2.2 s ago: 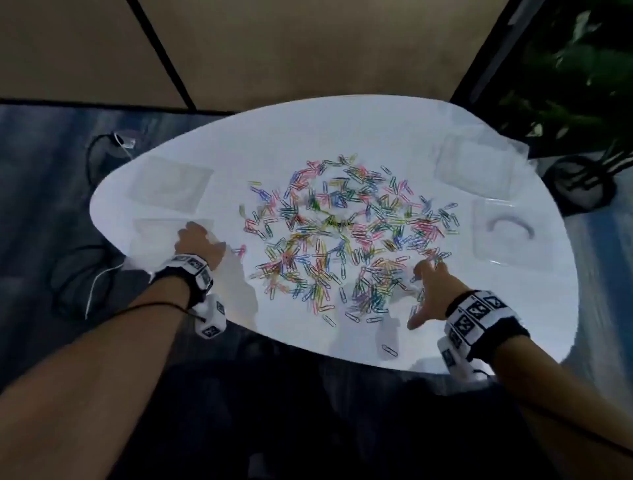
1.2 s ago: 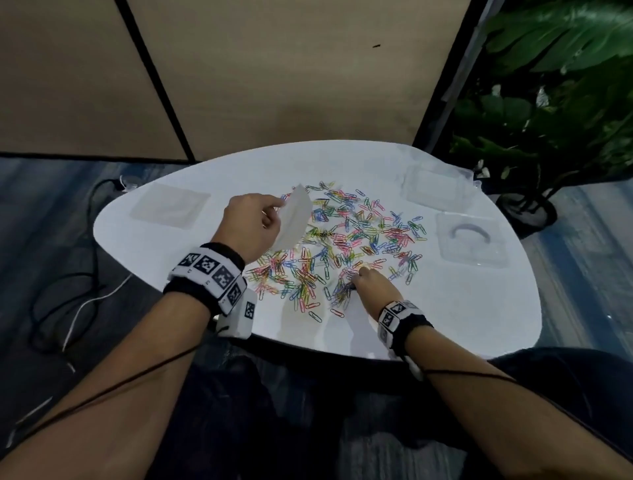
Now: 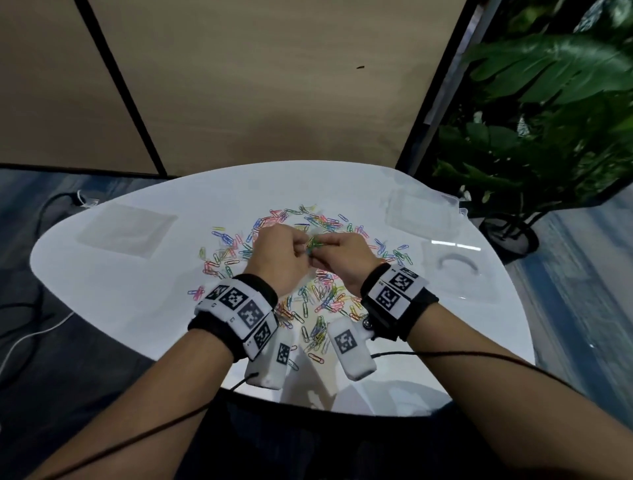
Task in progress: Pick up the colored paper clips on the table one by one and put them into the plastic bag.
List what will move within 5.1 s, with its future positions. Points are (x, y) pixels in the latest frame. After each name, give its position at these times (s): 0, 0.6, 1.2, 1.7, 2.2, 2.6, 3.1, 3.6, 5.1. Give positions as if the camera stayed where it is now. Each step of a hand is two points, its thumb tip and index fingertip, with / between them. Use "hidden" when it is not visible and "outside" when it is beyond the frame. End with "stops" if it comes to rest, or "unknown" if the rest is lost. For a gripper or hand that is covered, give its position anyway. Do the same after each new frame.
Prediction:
transparent plastic bag: (303, 269) (309, 242) (292, 249) (301, 256) (308, 276) (306, 280) (275, 258) (227, 281) (289, 294)
pinch of colored paper clips: hidden hidden hidden (344, 244) (315, 248) hidden hidden hidden hidden
left hand: (302, 250)/(309, 243) (287, 232)/(296, 222) (271, 233)/(281, 221) (285, 238)/(294, 227) (300, 243)/(309, 236) (301, 240)/(311, 231) (253, 238)/(267, 231) (218, 240)/(219, 245) (281, 245)/(295, 239)
right hand: (312, 256)/(306, 247) (352, 235)/(341, 231) (346, 334)/(343, 319) (350, 246)/(348, 240) (321, 251)/(316, 241) (319, 256)/(309, 255) (358, 353)/(373, 301) (319, 333)/(307, 319) (300, 270)/(289, 265)

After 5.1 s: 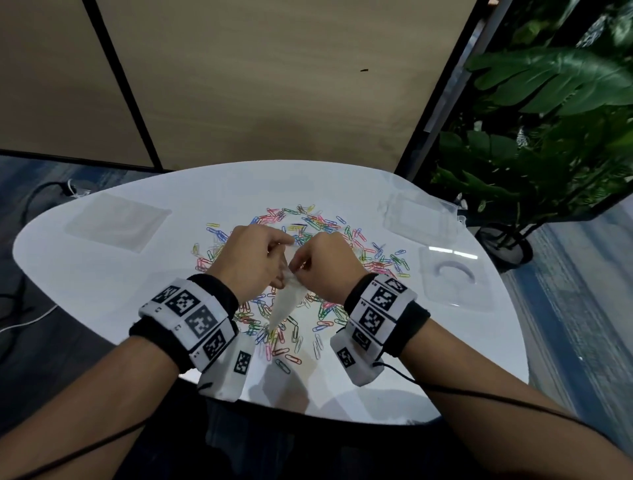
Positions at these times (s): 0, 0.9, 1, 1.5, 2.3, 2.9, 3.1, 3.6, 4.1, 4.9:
transparent plastic bag: (285, 295) (251, 261) (253, 264) (257, 268) (282, 287) (294, 290) (281, 279) (230, 279) (167, 301) (221, 319)
pinch of colored paper clips: hidden hidden hidden hidden hidden hidden hidden hidden (303, 271) (237, 284)
left hand: (278, 243)/(293, 238) (237, 229)/(254, 220) (235, 231)/(253, 224) (244, 236)/(256, 225) (265, 239)/(284, 239) (271, 246)/(291, 257) (258, 233)/(275, 230) (203, 242)/(222, 238) (151, 278)/(171, 273) (220, 286)/(235, 286)
right hand: (297, 270)/(286, 265) (329, 330)/(337, 290) (327, 317)/(324, 289) (333, 284)/(333, 284) (305, 266)/(276, 253) (290, 249)/(284, 248) (290, 256)/(285, 256) (295, 310)/(302, 273) (311, 275)/(305, 275) (243, 295)/(239, 282)

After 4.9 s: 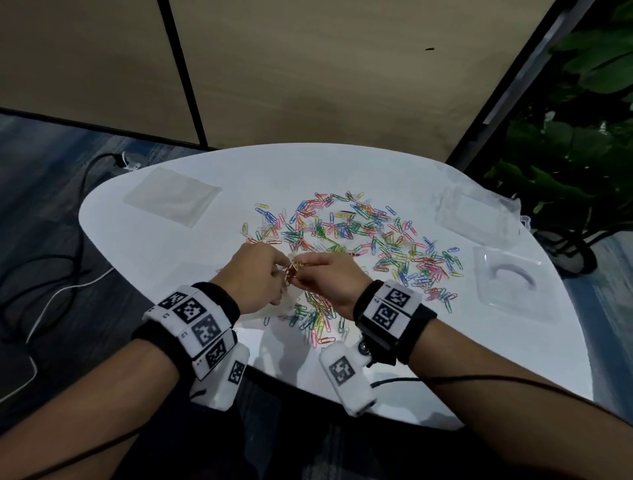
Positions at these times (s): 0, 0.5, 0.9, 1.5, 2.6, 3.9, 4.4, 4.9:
transparent plastic bag: (275, 302) (271, 303) (267, 306) (269, 303) (246, 282) (231, 286) (181, 274) (189, 267)
left hand: (276, 268)/(289, 270) (275, 265)/(286, 258) (272, 267)/(286, 258) (268, 270)/(281, 258) (228, 260)/(244, 249) (209, 252)/(228, 248) (162, 246)/(180, 240) (171, 241)/(187, 234)
right hand: (297, 279)/(294, 266) (291, 282)/(290, 272) (293, 281)/(285, 275) (295, 274)/(286, 273) (332, 301)/(324, 305) (273, 264)/(262, 256) (260, 331)/(281, 285) (273, 293)/(274, 297)

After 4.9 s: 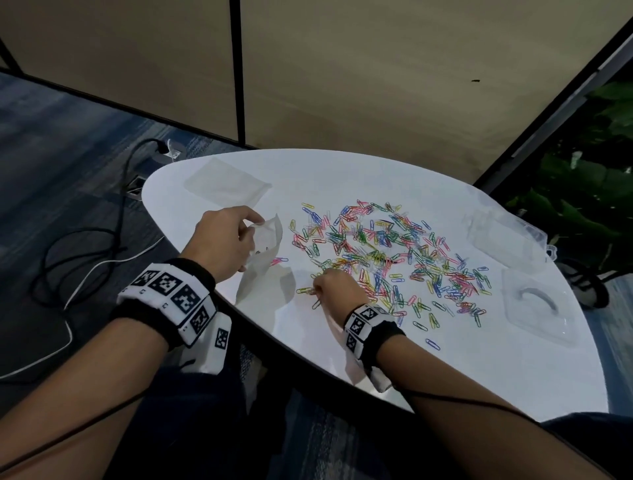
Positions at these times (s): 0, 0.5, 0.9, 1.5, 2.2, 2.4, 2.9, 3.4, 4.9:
transparent plastic bag: (260, 252) (272, 251) (263, 263) (255, 263) (255, 244) (265, 247) (293, 253) (311, 283) (295, 254)
pinch of colored paper clips: hidden (320, 225) (269, 234) (259, 234) hidden hidden hidden hidden hidden
pinch of colored paper clips: hidden hidden hidden hidden hidden hidden (357, 253) (336, 256) hidden
left hand: (249, 226)/(260, 222) (261, 232)/(274, 229) (255, 231)/(272, 229) (243, 221)/(257, 217) (238, 223)/(252, 218) (250, 231)/(265, 225) (283, 234)/(293, 232) (320, 244)/(327, 239) (282, 227)/(292, 222)
right hand: (319, 287)/(318, 291) (328, 230)/(322, 225) (275, 240)/(274, 241) (273, 236)/(263, 229) (318, 302)/(306, 278) (339, 296)/(329, 282) (359, 254)/(360, 246) (342, 255)/(337, 252) (310, 352)/(310, 307)

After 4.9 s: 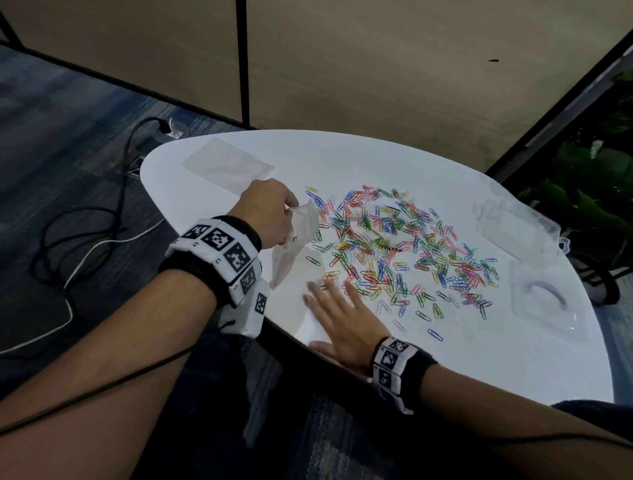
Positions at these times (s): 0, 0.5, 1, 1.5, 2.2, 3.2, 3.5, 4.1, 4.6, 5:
transparent plastic bag: (296, 238) (306, 239) (318, 245) (311, 266) (301, 242) (331, 250) (334, 272) (343, 281) (331, 256) (335, 255)
pinch of colored paper clips: hidden hidden hidden hidden hidden (390, 248) (359, 236) hidden hidden hidden
left hand: (283, 208)/(293, 204) (298, 216)/(307, 210) (311, 224)/(320, 216) (314, 228)/(326, 231) (285, 219)/(299, 216) (318, 237)/(328, 227) (336, 239)/(344, 234) (352, 241)/(363, 243) (327, 229)/(335, 226) (326, 230)/(338, 232)
right hand: (309, 338)/(311, 293) (357, 298)/(347, 289) (363, 242)/(361, 237) (323, 247)/(316, 239) (328, 303)/(321, 272) (396, 251)/(394, 247) (367, 240)/(363, 235) (363, 263)/(354, 264) (355, 310)/(346, 266) (386, 305)/(376, 275)

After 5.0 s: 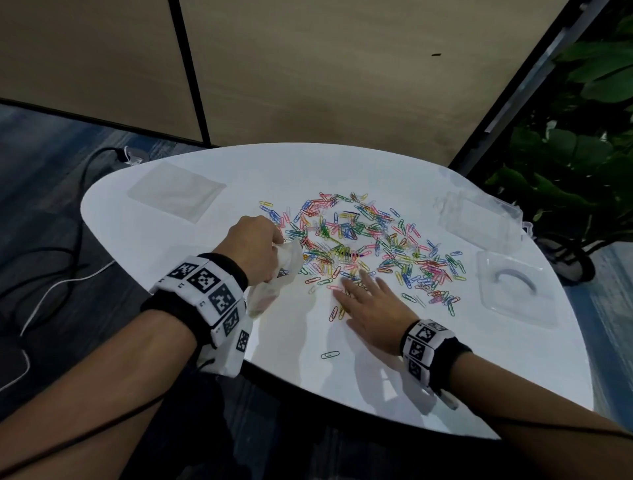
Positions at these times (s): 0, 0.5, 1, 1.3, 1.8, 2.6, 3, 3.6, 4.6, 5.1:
transparent plastic bag: (280, 272) (290, 271) (290, 293) (290, 296) (290, 277) (276, 275) (283, 275) (306, 293) (321, 280) (316, 283)
pinch of colored paper clips: hidden (362, 283) (310, 263) hidden hidden hidden hidden hidden hidden hidden
pinch of colored paper clips: hidden hidden hidden hidden hidden hidden (350, 256) (322, 257) hidden hidden
left hand: (266, 248)/(283, 248) (279, 252)/(291, 245) (298, 257)/(308, 254) (293, 263)/(304, 263) (279, 267)/(290, 248) (259, 265)/(276, 242) (268, 255)/(280, 244) (304, 259)/(320, 260) (312, 252)/(322, 246) (304, 259)/(314, 251)
right hand: (348, 315)/(336, 285) (372, 279)/(366, 282) (316, 266)/(314, 260) (315, 276)/(304, 271) (372, 365)/(413, 312) (336, 270)/(324, 254) (357, 255)/(356, 258) (330, 262)/(323, 258) (401, 342)/(414, 283) (372, 291)/(369, 259)

